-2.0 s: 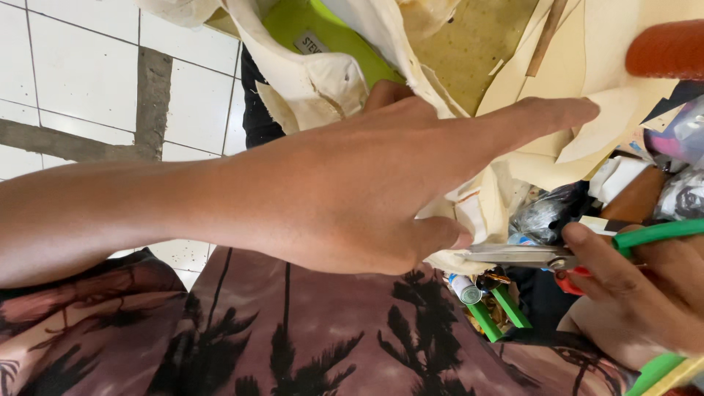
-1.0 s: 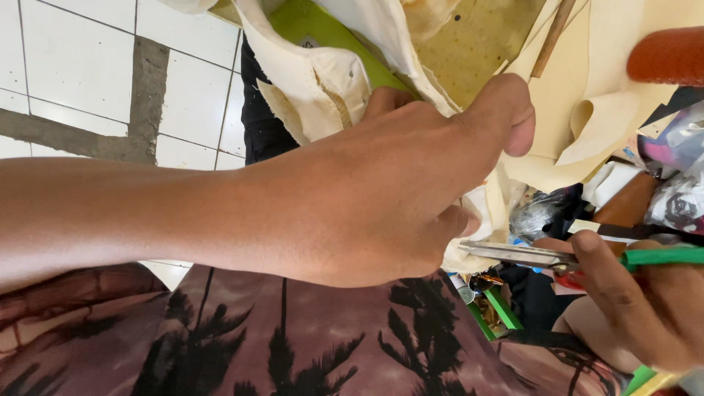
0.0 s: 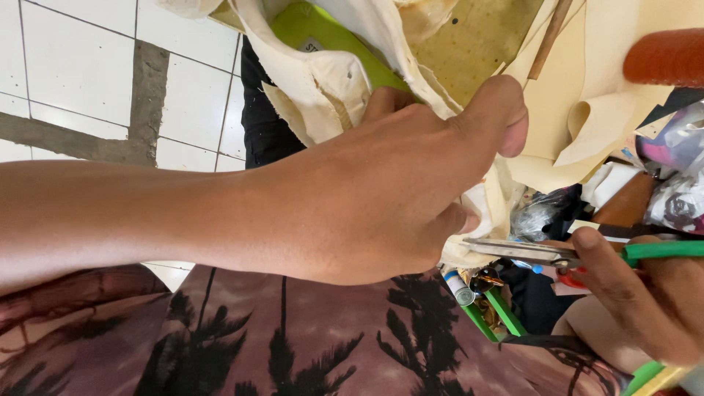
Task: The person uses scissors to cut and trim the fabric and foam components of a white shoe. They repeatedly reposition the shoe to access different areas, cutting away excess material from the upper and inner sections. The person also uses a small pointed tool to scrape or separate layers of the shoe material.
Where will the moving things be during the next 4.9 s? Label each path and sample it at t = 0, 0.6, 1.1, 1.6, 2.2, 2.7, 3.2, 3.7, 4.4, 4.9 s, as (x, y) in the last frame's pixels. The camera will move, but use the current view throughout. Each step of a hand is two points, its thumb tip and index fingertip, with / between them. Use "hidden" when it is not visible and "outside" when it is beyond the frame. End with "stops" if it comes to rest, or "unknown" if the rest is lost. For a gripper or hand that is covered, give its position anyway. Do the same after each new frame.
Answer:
white shoe with green insole: (380, 86) (382, 86) (380, 84) (461, 102) (445, 118) (432, 134) (420, 150) (411, 132) (381, 139) (376, 163)
red and green handled scissors: (565, 259) (565, 260) (565, 256) (629, 177) (583, 84) (548, 102) (517, 106) (520, 102) (568, 243) (557, 254)
left hand: (456, 217)/(493, 177) (460, 218)/(497, 183) (459, 217)/(492, 178) (508, 144)/(521, 23) (441, 167)/(442, 84) (446, 188)/(425, 117) (424, 194)/(409, 126) (436, 207)/(438, 168) (424, 239)/(468, 211) (411, 253)/(469, 222)
right hand: (568, 303)/(582, 240) (580, 305)/(581, 235) (561, 283)/(584, 237) (495, 194)/(625, 137) (533, 99)/(535, 84) (492, 112)/(519, 98) (466, 116)/(489, 106) (478, 116)/(494, 103) (598, 240)/(567, 203) (597, 287)/(578, 224)

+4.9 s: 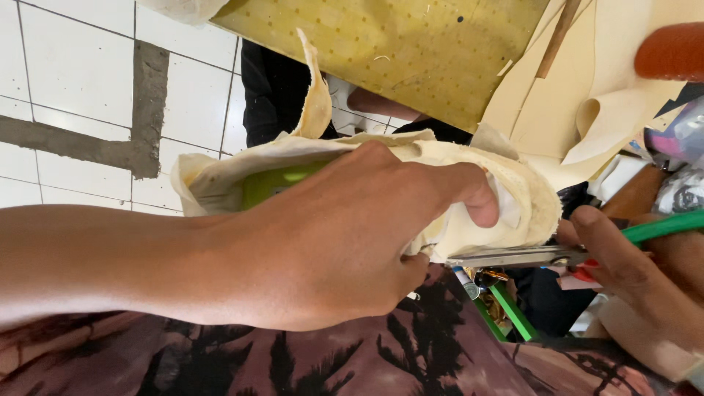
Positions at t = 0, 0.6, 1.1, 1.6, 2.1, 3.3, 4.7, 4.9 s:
white shoe with green insole: (385, 176) (373, 184) (371, 189) (374, 191) (380, 185) (382, 190) (381, 178) (381, 178)
red and green handled scissors: (567, 257) (569, 265) (564, 267) (566, 266) (579, 264) (576, 272) (571, 263) (568, 263)
left hand: (422, 268)/(481, 235) (418, 273)/(483, 237) (409, 279)/(491, 242) (414, 282)/(489, 242) (418, 273)/(490, 244) (415, 279)/(499, 250) (415, 263)/(496, 220) (428, 269)/(494, 215)
right hand: (608, 292)/(588, 227) (587, 230)/(561, 238) (580, 280)/(590, 232) (584, 295)/(596, 232) (589, 356)/(608, 230) (580, 306)/(612, 233) (585, 276)/(597, 238) (560, 259)/(619, 268)

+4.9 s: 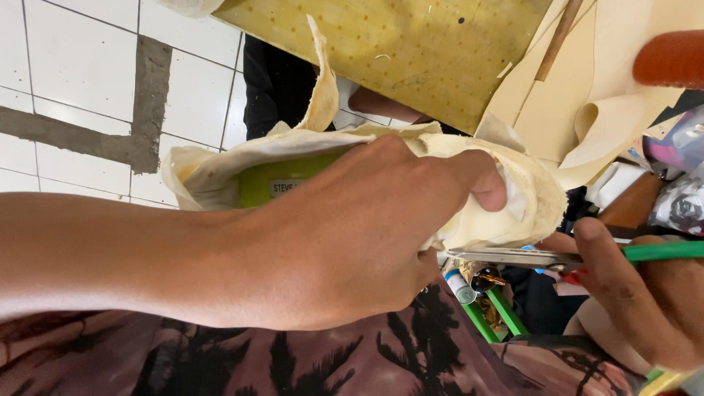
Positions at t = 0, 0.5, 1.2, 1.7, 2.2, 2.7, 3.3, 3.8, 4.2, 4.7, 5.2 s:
white shoe with green insole: (380, 171) (392, 154) (411, 125) (406, 127) (397, 130) (391, 127) (287, 24) (294, 130) (287, 159) (296, 190) (323, 172)
red and green handled scissors: (563, 262) (578, 271) (504, 287) (500, 283) (497, 281) (493, 277) (473, 88) outside (463, 63) stops
left hand: (423, 261)/(490, 210) (436, 250)/(492, 189) (409, 213)/(518, 157) (397, 213)/(515, 164) (412, 212)/(517, 159) (399, 205)/(502, 154) (342, 94)/(351, 89) (329, 179)/(331, 173) (315, 189)/(296, 193) (288, 219)/(288, 222) (308, 187)/(324, 166)
right hand: (555, 258)/(614, 268) (538, 288)/(548, 235) (525, 332)/(449, 299) (518, 327)/(447, 299) (494, 323)/(442, 288) (485, 319)/(449, 287) (454, 113)/(481, 94) (436, 18)/outside outside outside unknown

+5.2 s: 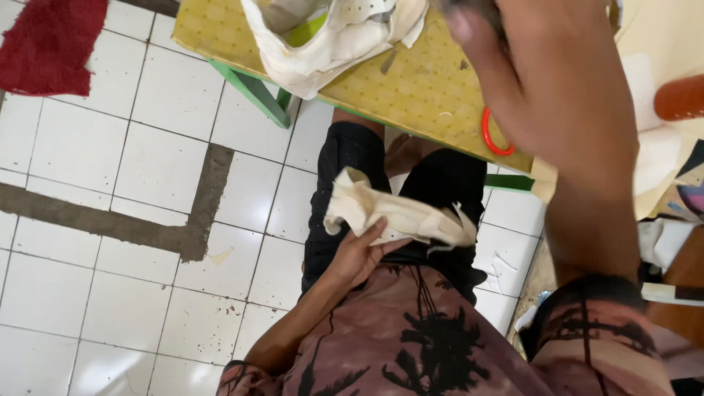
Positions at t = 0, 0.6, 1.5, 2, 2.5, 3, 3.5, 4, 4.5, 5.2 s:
white shoe with green insole: (396, 217) (426, 144) (433, 104) (430, 113) (430, 116) (419, 127) (414, 137) (422, 126) (431, 115) (413, 137)
small wooden-handled awl: hidden (559, 173) (529, 162) (516, 171) (512, 176) (514, 175) (527, 167) (570, 182) (523, 171) (517, 163)
left hand: (384, 230)/(394, 214) (495, 198)/(492, 164) (501, 142)/(477, 135) (498, 158)/(474, 150) (501, 161)/(483, 143) (481, 183)/(480, 156) (473, 191)/(481, 160) (492, 176)/(480, 135) (497, 159)/(488, 129) (463, 192)/(484, 170)

